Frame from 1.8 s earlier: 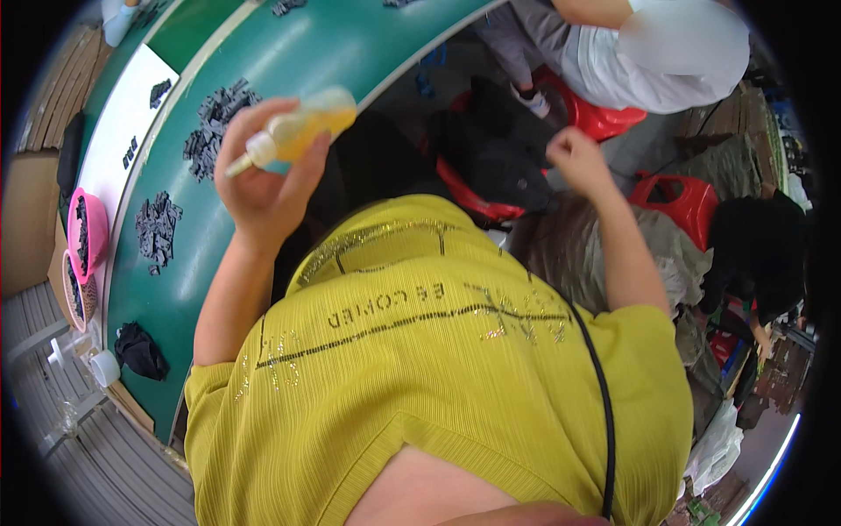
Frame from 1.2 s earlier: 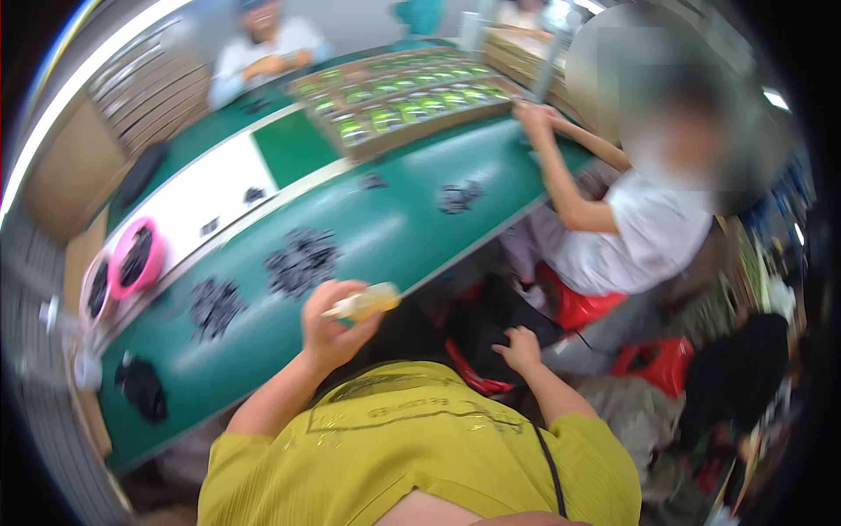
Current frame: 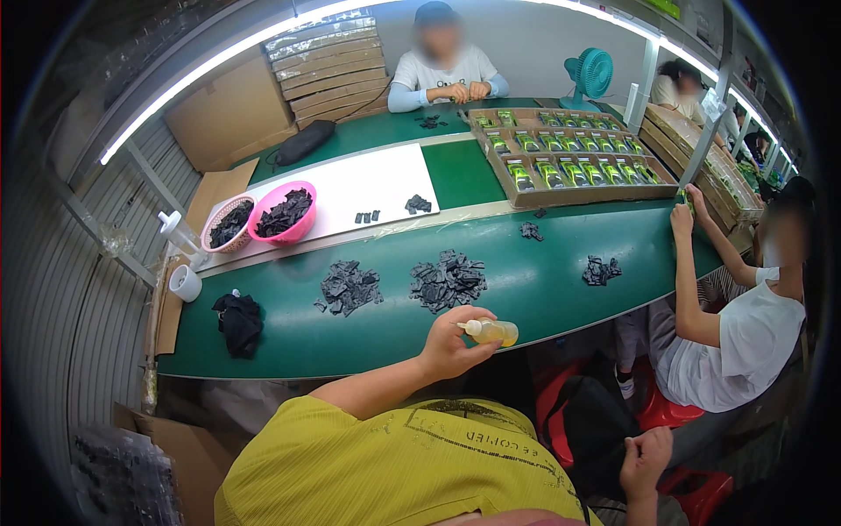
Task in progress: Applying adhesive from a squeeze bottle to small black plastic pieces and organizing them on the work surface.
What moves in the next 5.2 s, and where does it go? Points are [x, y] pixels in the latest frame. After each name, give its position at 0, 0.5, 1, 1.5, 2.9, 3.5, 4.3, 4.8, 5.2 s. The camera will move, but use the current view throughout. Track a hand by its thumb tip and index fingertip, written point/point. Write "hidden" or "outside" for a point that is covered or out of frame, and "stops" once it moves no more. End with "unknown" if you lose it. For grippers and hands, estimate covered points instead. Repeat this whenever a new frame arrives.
squeeze bottle of yellow adhesive: [493, 333] [490, 330] [490, 332] [482, 328] [478, 332] [474, 330] stops
black fabric pouch: [598, 434] [650, 452] [703, 467] [584, 416] [570, 413] [569, 415] [565, 407] stops
left hand: [497, 341]/[493, 320] [495, 341]/[490, 318] [492, 344]/[486, 322] [485, 338]/[481, 317] [480, 342]/[477, 320] [476, 340]/[473, 318] stops

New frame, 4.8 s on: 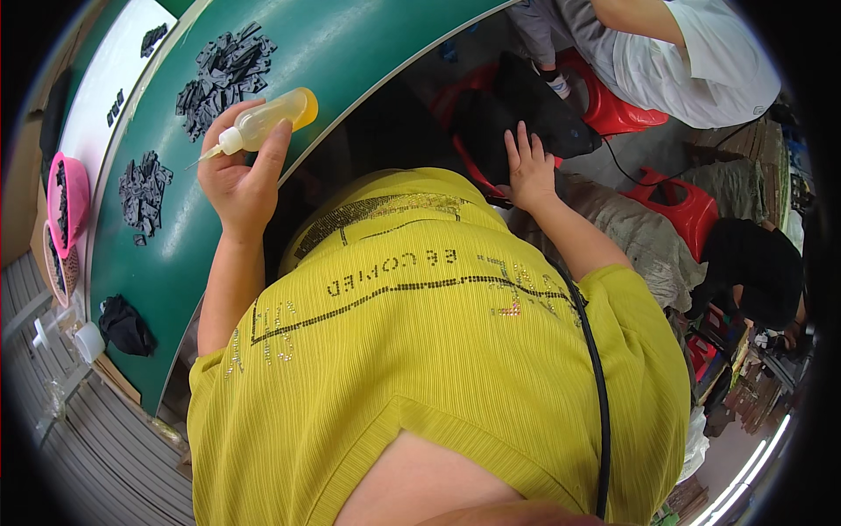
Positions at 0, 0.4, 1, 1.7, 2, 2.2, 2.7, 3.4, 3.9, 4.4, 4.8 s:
squeeze bottle of yellow adhesive: [273, 120] [279, 119] [281, 119] [285, 120] [285, 119] [289, 119] [286, 120] [285, 122] [284, 123] [285, 126] [291, 120]
right hand: [503, 188]/[510, 130] [507, 187]/[507, 132] [514, 179]/[529, 129] [537, 125]/[560, 100] [542, 129]/[559, 100] [545, 131]/[560, 101] [555, 153]/[566, 109] [589, 130]/[604, 142] [566, 124]/[563, 131] [567, 125]/[566, 135] [511, 95]/[544, 64]

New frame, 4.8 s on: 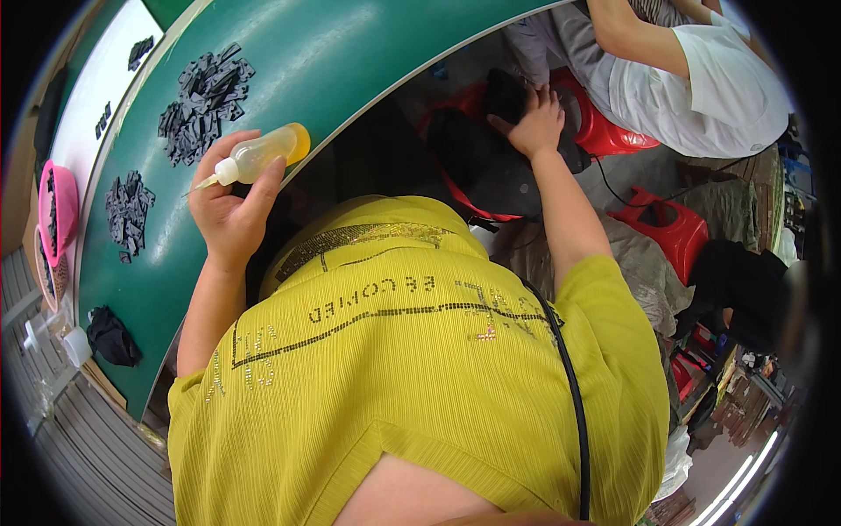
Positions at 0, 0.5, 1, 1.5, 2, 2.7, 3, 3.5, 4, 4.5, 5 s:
squeeze bottle of yellow adhesive: [267, 153] [276, 151] [212, 138] [195, 52] [144, 67] [155, 52] [161, 54] [176, 35] [187, 19] [180, 32] [184, 13]
small black plastic piece: hidden hidden hidden hidden hidden hidden [165, 143] [134, 167] hidden hidden hidden
left hand: [274, 165]/[254, 139] [292, 161]/[266, 138] [231, 146]/[206, 125] [149, 169]/[139, 151] [135, 178]/[132, 183] [132, 144]/[135, 135] [168, 147]/[164, 137] [126, 154]/[129, 148] unknown
right hand: [500, 116]/[536, 85] [496, 117]/[520, 75] [461, 121]/[470, 119] [202, 94]/[197, 67] [142, 82]/[149, 70] [156, 45]/[155, 40] [165, 52]/[160, 39] [186, 4]/[168, 29] outside/[180, 14] [187, 2]/[177, 20] outside/[176, 8]

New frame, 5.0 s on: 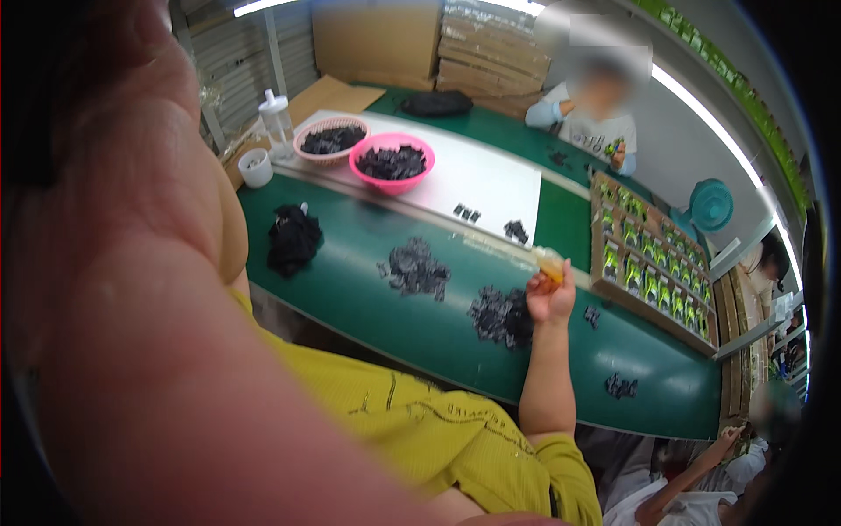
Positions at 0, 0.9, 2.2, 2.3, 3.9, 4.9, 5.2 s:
squeeze bottle of yellow adhesive: [549, 266] [552, 269] [537, 276] stops
left hand: [205, 197]/outside [490, 276]/[491, 277] [494, 285]/[496, 283] [494, 285]/[496, 284] [494, 288]/[495, 286] [494, 280]/[493, 282] [493, 280]/[492, 282]
right hand: [568, 261]/[552, 258] [563, 266]/[549, 259] [525, 273]/[534, 268] [523, 274]/[533, 268] [518, 271]/[525, 269] stops

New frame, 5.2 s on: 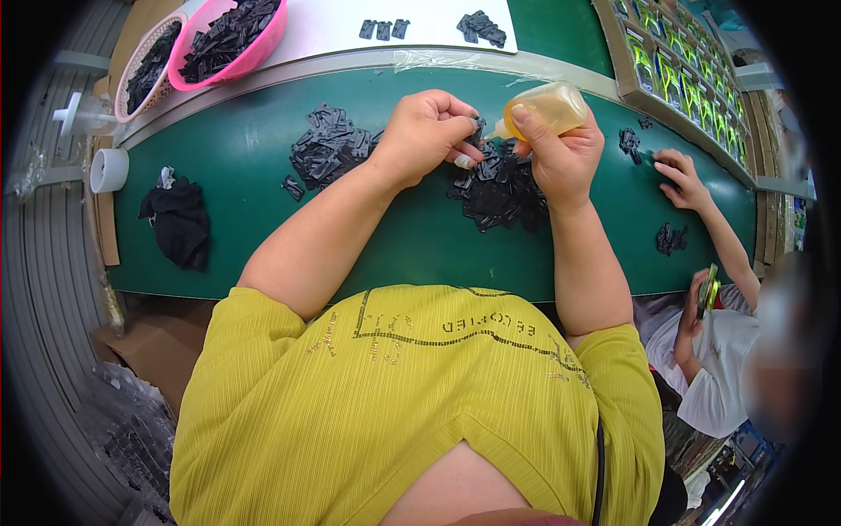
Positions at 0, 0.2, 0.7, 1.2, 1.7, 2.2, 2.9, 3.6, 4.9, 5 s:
squeeze bottle of yellow adhesive: [544, 110] [541, 111] [593, 101] [587, 99] [593, 97] [596, 90] [592, 88] [583, 96] stops
small black plastic piece: [476, 131] [476, 132] [474, 120] [371, 31] [366, 25] stops
left hand: [477, 119]/[476, 118] [479, 120]/[476, 120] [469, 110]/[471, 105] [364, 23]/[360, 24] [413, 94]/[401, 83] [350, 152]/[301, 109] [389, 131]/[364, 94] [391, 119]/[380, 117] [452, 137]/[450, 123] [453, 137]/[454, 119]
right hand: [520, 112]/[530, 101] [517, 113]/[528, 102] [587, 93]/[588, 88] [584, 88]/[584, 87] [590, 83]/[587, 83] [598, 76]/[591, 78] [595, 74]/[588, 76] [583, 82]/[579, 83] [579, 90]/[567, 90] [575, 91]/[567, 88]

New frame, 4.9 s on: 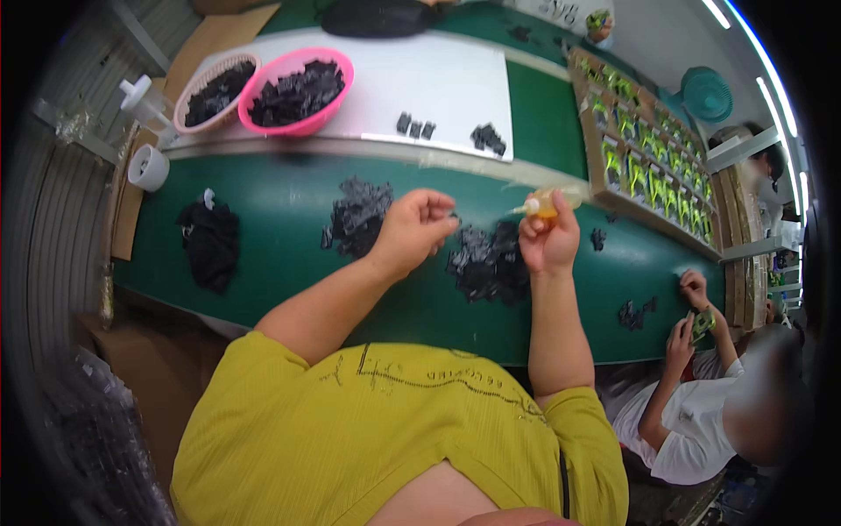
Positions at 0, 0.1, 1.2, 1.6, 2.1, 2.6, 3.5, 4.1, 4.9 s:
squeeze bottle of yellow adhesive: [553, 201] [555, 200] [527, 210] [516, 213] [517, 216] [513, 218] [549, 203] [539, 295] [516, 340]
small black plastic piece: [452, 216] [453, 217] [458, 232] [459, 231] [456, 230] [456, 232] [402, 123] [419, 140] hidden
left hand: [456, 224]/[455, 213] [457, 225]/[459, 210] [462, 238]/[461, 227] [462, 239]/[462, 229] [460, 232]/[460, 225] [460, 233]/[461, 226] [405, 126]/[398, 116] [526, 308]/[555, 276] [513, 354]/[524, 334]

